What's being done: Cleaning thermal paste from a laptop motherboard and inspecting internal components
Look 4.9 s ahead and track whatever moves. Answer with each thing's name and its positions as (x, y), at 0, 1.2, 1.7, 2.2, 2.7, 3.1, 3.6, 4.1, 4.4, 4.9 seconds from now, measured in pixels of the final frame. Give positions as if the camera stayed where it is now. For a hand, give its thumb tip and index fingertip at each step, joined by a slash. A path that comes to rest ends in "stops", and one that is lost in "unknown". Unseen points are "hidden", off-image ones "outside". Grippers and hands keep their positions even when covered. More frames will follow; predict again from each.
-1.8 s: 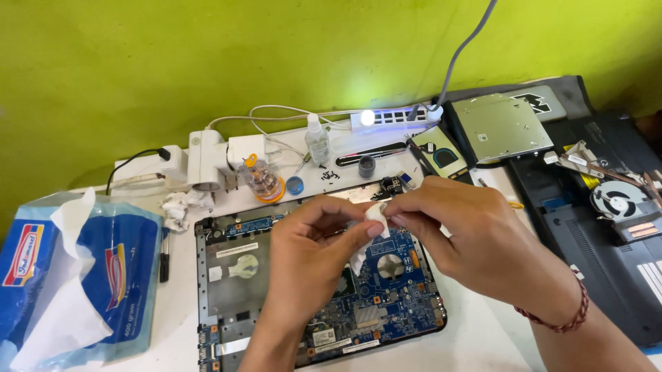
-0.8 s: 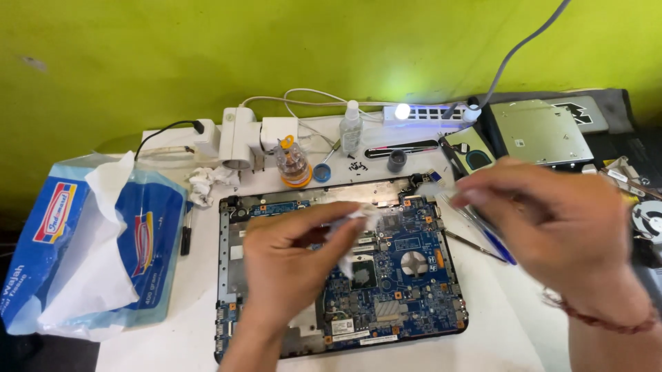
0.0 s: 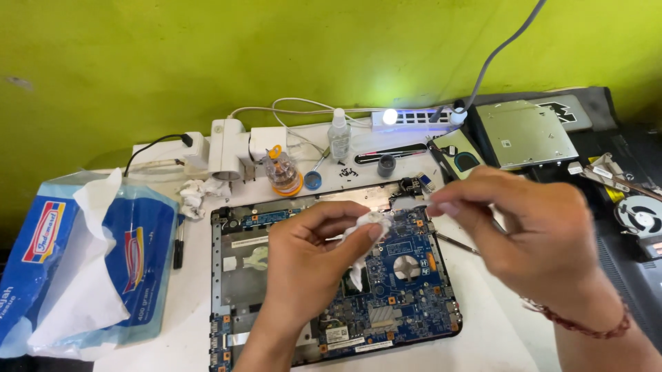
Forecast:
small crumpled white tissue: (370, 227) hidden (427, 163) stops
large white tissue sheet: (85, 269) (85, 269) (85, 269) (85, 269) (85, 269) (85, 269) (85, 269) (85, 269) (86, 261) (147, 178)
small clear plastic spatula: (416, 204) (448, 185) (473, 176) (407, 197) (468, 279) hidden hidden hidden (462, 306) (462, 306)
left hand: (377, 230)/(366, 211) (389, 142)/(409, 128) (412, 155)/(432, 137) (318, 222)/(318, 212) (260, 260)/(263, 262) (236, 261)/(246, 254) (193, 239)/(206, 225) (194, 239)/(205, 216) (195, 233)/(200, 204) (219, 254)/(204, 219)
right hand: (441, 208)/(438, 199) (468, 185)/(463, 184) (494, 175)/(491, 175) (429, 205)/(422, 195) (452, 260)/(461, 267) (448, 268)/(455, 270) (225, 220)/(207, 214) (174, 187)/(172, 190) (97, 231)/(117, 236) (250, 75)/(169, 42)

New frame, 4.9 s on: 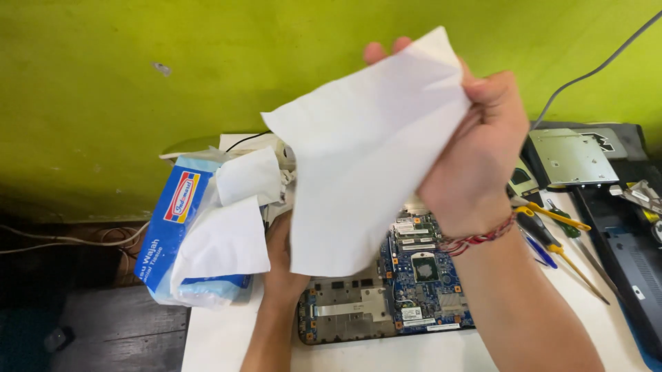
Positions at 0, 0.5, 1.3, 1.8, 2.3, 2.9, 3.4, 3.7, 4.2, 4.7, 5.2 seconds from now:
large white tissue sheet: (362, 150) (562, 199) (409, 268) (396, 283) (367, 304) (351, 280) (361, 276) (342, 266) (313, 256) (373, 282) (436, 300)
small metal tweezers: (392, 159) (392, 159) (392, 159) (392, 159) (396, 156) (396, 155) (386, 187) (382, 189) (395, 179) (460, 210) (457, 254)
left hand: (321, 233)/(307, 202) (312, 227)/(317, 219) (420, 230)/(431, 219) (420, 233)/(424, 253) (398, 240)/(403, 268) (379, 215)/(376, 226) (402, 196)/(394, 199) (364, 187)/(375, 212) (335, 184)/(326, 183) (379, 219)/(403, 209) (436, 264)/(433, 263)
right hand: (472, 83)/(398, 54) (606, 104)/(586, 116) (447, 235)/(428, 213) (435, 239)/(431, 239) (400, 169)/(398, 171) (399, 166)/(392, 168) (395, 195)/(391, 189) (399, 194)/(389, 193) (415, 193)/(398, 186) (461, 223)/(457, 212) (470, 265)/(452, 257)

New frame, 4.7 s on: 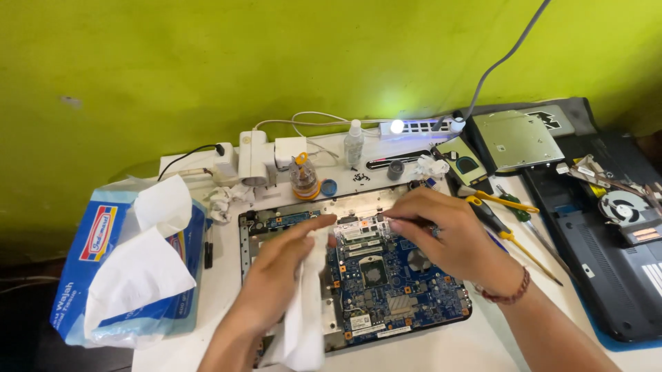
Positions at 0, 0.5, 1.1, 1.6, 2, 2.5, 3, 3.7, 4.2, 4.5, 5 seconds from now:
large white tissue sheet: (308, 300) (375, 310) (395, 312) (393, 312) (395, 321) (406, 329) (441, 338) (486, 312) (447, 304) (439, 302) (431, 298)
small metal tweezers: (385, 215) (385, 262) (390, 272) (391, 275) (389, 277) (388, 283) (404, 288) hidden hidden hidden hidden
left hand: (304, 235)/(335, 218) (370, 273)/(368, 272) (379, 281)/(377, 274) (374, 281)/(369, 282) (383, 286)/(367, 286) (388, 297)/(370, 292) (400, 300)/(398, 295) (458, 303)/(453, 292) (368, 299)/(352, 328) (272, 245)/(268, 242) (265, 248)/(265, 234)
right hand: (389, 228)/(385, 217) (399, 272)/(384, 264) (401, 279)/(384, 267) (400, 284)/(387, 270) (398, 282)/(384, 269) (400, 287)/(387, 284) (419, 293)/(405, 285) (419, 265)/(411, 267) (398, 261)/(396, 266) stops

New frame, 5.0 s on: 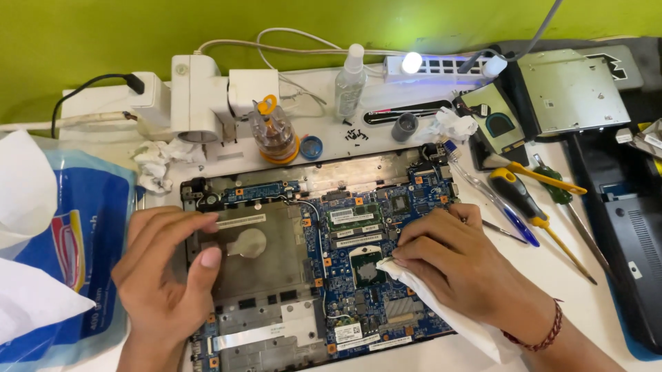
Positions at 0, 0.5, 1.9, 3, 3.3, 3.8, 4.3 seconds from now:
large white tissue sheet: (447, 313) (443, 312) (439, 317) (437, 319) (437, 319) (432, 317) (430, 320)
right hand: (398, 257)/(402, 262) (394, 259)/(397, 261) (392, 266)/(397, 268) (391, 267)/(395, 271) (389, 267)/(395, 271) (394, 269)/(397, 270) (385, 270)/(389, 272)

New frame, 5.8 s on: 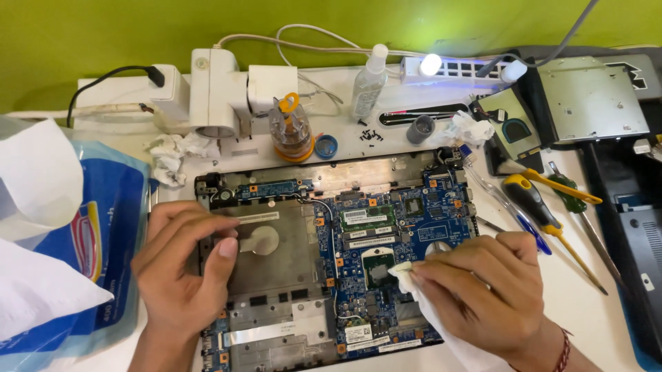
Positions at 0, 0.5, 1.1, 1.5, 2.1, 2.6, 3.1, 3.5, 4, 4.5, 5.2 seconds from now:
large white tissue sheet: (437, 318) (467, 309) (426, 294) (393, 268) (417, 344) (399, 320) (414, 349) (397, 335) (401, 324) (411, 304) (406, 285)
small metal tweezers: hidden (461, 326) (439, 330) (436, 307) (445, 313) (450, 302) (439, 309) (438, 299) (427, 312) (445, 315) (432, 311)
left hand: (230, 237)/(234, 224) outside/(419, 251) (395, 349)/(406, 304) (418, 332)/(406, 316) (423, 334)/(423, 314) (386, 325)/(375, 317) (440, 336)/(432, 323) (407, 322)/(393, 315) (413, 323)/(392, 318) (406, 323)/(377, 304) (420, 308)/(403, 315)
right hand: (409, 271)/(419, 271) (476, 329)/(474, 313) (455, 328)/(452, 317) (448, 305)/(444, 298) (452, 316)/(455, 308) (460, 303)/(467, 295) (444, 324)/(444, 312) (456, 307)/(455, 289) (441, 314)/(442, 301) (464, 314)/(462, 302) (448, 322)/(447, 307)

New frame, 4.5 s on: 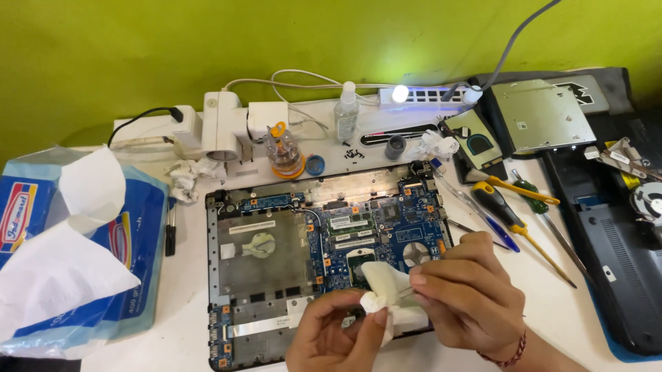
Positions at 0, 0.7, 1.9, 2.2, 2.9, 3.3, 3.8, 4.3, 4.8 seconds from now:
large white tissue sheet: (388, 295) (379, 274) (385, 286) (389, 283) (388, 294) (395, 305) (361, 297) (350, 289) (314, 273)
small metal tweezers: (404, 292) (393, 290) (382, 275) (387, 273) (382, 273) (400, 289) (368, 290) (362, 282) (381, 257)
left hand: (384, 312)/(359, 296) (392, 294)/(375, 299) (370, 283)/(356, 279) (385, 285)/(357, 270) (245, 219)/(249, 214) (397, 344)/(370, 258) (352, 306)/(350, 301) (343, 295)/(343, 286) (339, 272)/(329, 274)
right hand: (420, 291)/(418, 281) (407, 298)/(405, 285) (392, 274)/(388, 264) (397, 273)/(394, 264) (387, 273)/(380, 257) (402, 292)/(405, 280) (369, 292)/(375, 288) (371, 287)/(372, 276) (395, 265)/(397, 254)

